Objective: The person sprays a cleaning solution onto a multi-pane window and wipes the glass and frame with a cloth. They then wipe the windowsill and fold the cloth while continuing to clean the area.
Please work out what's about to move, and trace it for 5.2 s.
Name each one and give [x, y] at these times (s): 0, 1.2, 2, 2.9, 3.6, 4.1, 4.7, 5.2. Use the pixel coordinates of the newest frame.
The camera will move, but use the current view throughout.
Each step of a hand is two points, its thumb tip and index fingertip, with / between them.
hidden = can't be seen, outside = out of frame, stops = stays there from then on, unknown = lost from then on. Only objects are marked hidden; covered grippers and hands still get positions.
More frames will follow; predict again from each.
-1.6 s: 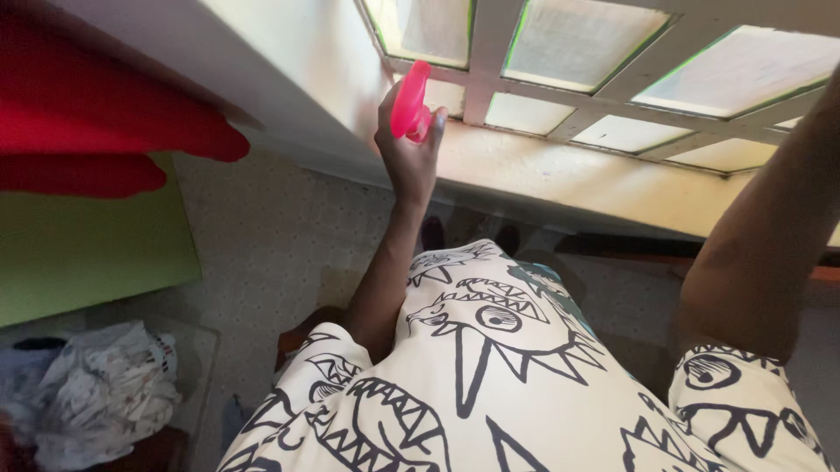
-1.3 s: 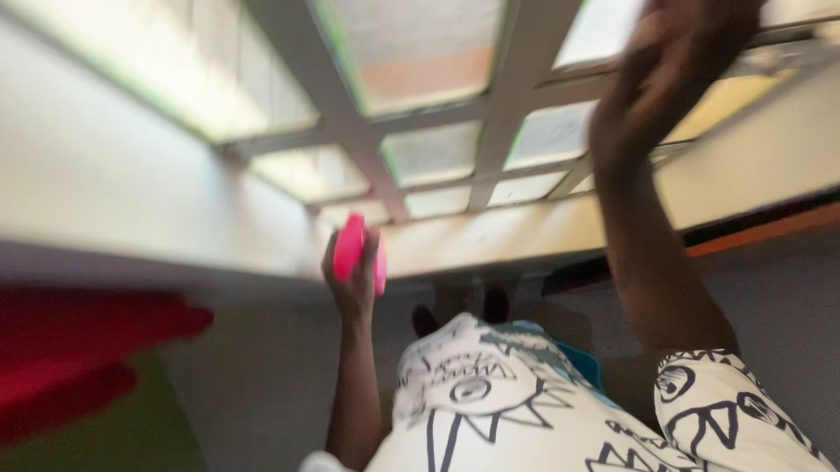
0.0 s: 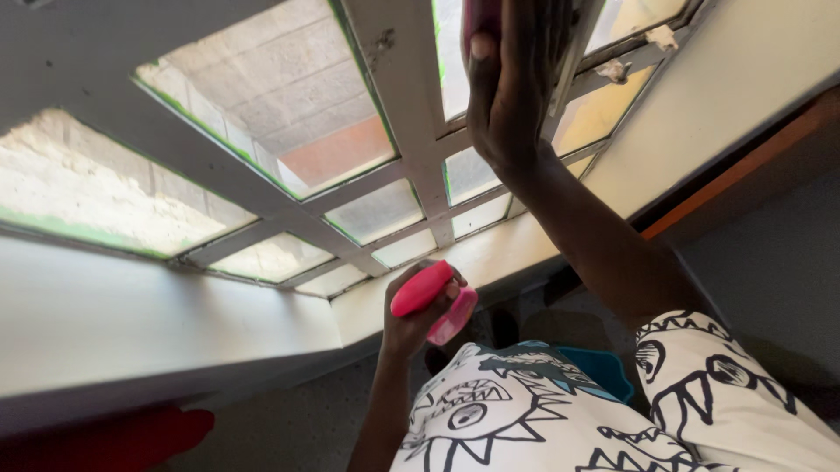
pink spray bottle: [428, 295] [449, 300] [459, 302] [470, 308] [468, 312] [466, 313] [458, 307] [461, 306]
purple cleaning cloth: [480, 18] [503, 15] [487, 11] [451, 21] outside outside [498, 21] [502, 23]
left hand: [453, 294]/[450, 280] [482, 307]/[476, 294] [493, 311]/[490, 297] [501, 325]/[499, 305] [499, 329]/[493, 306] [496, 327]/[491, 306] stops
right hand: [479, 44]/outside [473, 55]/outside [478, 48]/outside [456, 61]/outside [456, 20]/outside [468, 15]/outside [462, 74]/[517, 0] [463, 87]/[506, 22]

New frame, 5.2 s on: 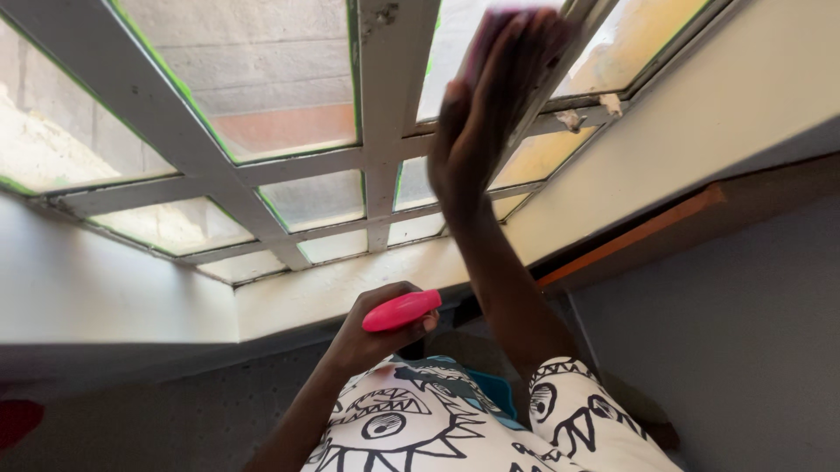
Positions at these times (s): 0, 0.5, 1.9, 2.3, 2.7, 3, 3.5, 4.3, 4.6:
purple cleaning cloth: [509, 39] [482, 82] [478, 114] [457, 114] [451, 100] [464, 71] [488, 65] [508, 59] [509, 40]
right hand: [456, 91]/[512, 39] [457, 117]/[482, 83] [448, 138]/[454, 124] [444, 131]/[448, 117] [430, 121]/[436, 108] [457, 96]/[462, 82] [476, 92]/[526, 52] [465, 77]/[544, 33] [430, 105]/[495, 53]

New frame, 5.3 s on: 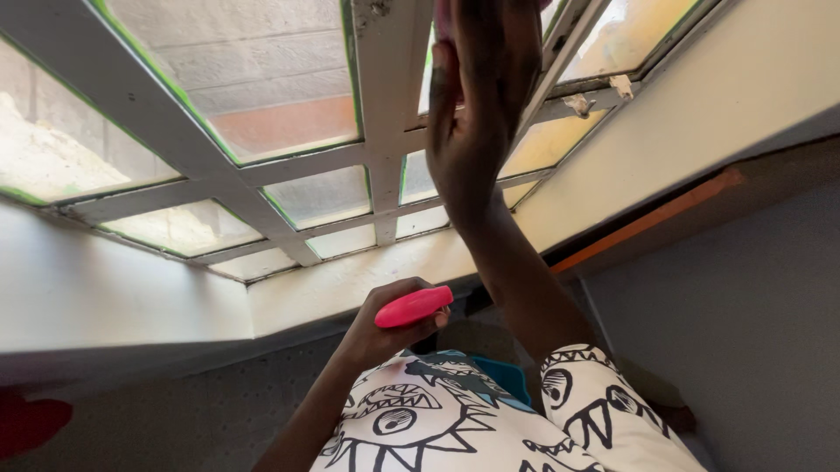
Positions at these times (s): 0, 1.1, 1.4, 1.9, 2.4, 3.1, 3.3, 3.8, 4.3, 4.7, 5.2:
purple cleaning cloth: [449, 16] [519, 40] [520, 33] [527, 23] outside outside outside outside outside outside [517, 8]
right hand: [441, 66]/[459, 18] [463, 75]/[524, 25] [478, 43]/outside [478, 47]/[537, 8] [481, 43]/outside [467, 69]/outside [449, 69]/outside [469, 61]/outside [480, 44]/outside [471, 46]/outside [457, 82]/[503, 8]

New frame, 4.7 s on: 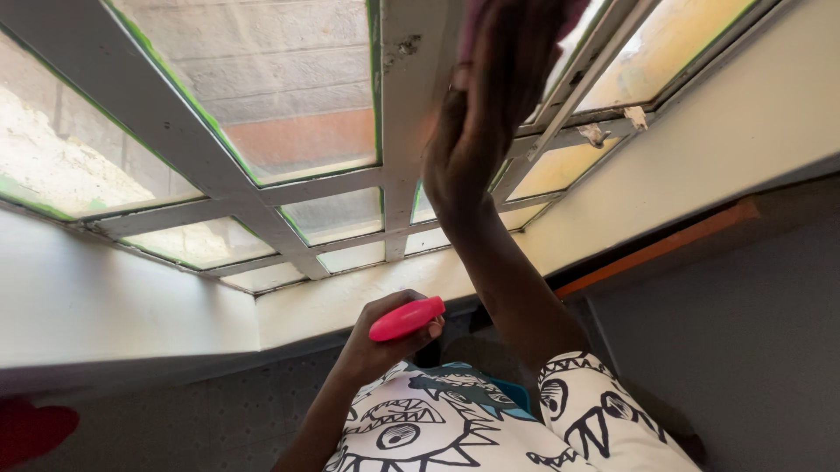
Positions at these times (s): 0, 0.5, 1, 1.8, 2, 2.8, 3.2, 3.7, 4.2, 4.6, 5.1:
purple cleaning cloth: [518, 18] [518, 40] [525, 51] [475, 77] [499, 23] [489, 38] [468, 34] [522, 35] [472, 35] [488, 38] [515, 58]
right hand: [473, 74]/[514, 13] [460, 107]/[505, 40] [475, 115]/[516, 55] [441, 121]/[451, 65] [474, 94]/[503, 35] [471, 74]/[508, 22] [477, 75]/[516, 18] [489, 71]/[528, 14] [475, 82]/[511, 26] [476, 79]/[508, 22] [482, 75]/[549, 25]

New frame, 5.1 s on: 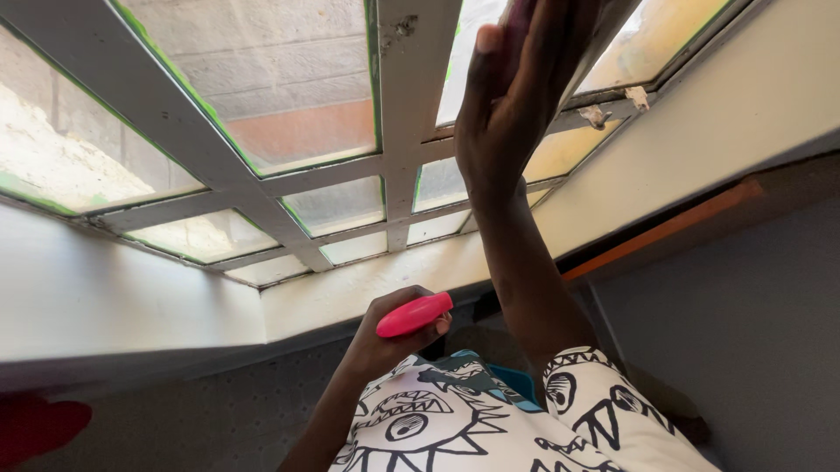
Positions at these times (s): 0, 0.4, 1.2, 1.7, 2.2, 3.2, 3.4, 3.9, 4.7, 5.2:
purple cleaning cloth: [516, 31] [544, 28] [534, 52] [516, 42] [530, 31] [457, 15] [520, 10] [467, 22] [518, 47] [523, 49]
right hand: [483, 52]/outside [509, 50]/[578, 6] [498, 89]/[557, 40] [488, 71]/[547, 16] [502, 63]/[569, 10] [457, 55]/outside [491, 36]/outside [465, 61]/outside [461, 95]/[533, 40] [469, 90]/[536, 35]

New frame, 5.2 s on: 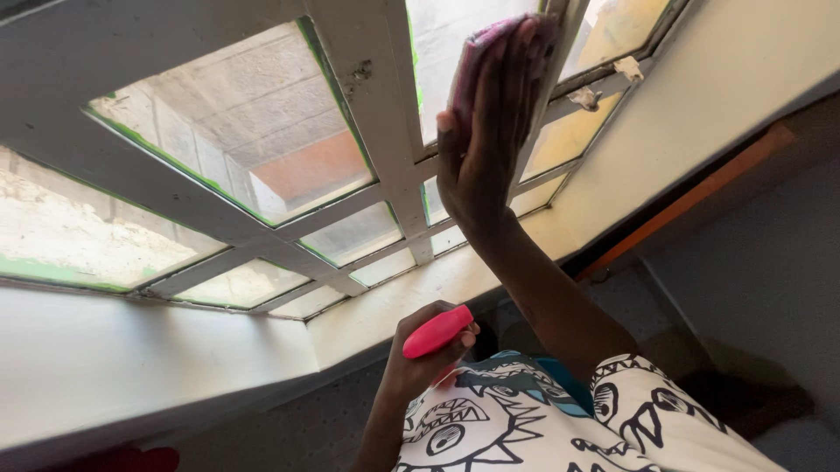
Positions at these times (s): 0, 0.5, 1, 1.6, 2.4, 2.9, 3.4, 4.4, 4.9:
purple cleaning cloth: [488, 55] [486, 62] [469, 84] [478, 36] [446, 68] [433, 51] [477, 27] [439, 29] [455, 13]
right hand: [446, 106]/[497, 38] [451, 114]/[497, 45] [448, 139]/[470, 73] [471, 101]/[495, 35] [433, 124]/[427, 73] [430, 103]/[442, 43] [463, 74]/[488, 16] [414, 78]/[448, 6] [414, 78]/[449, 8]

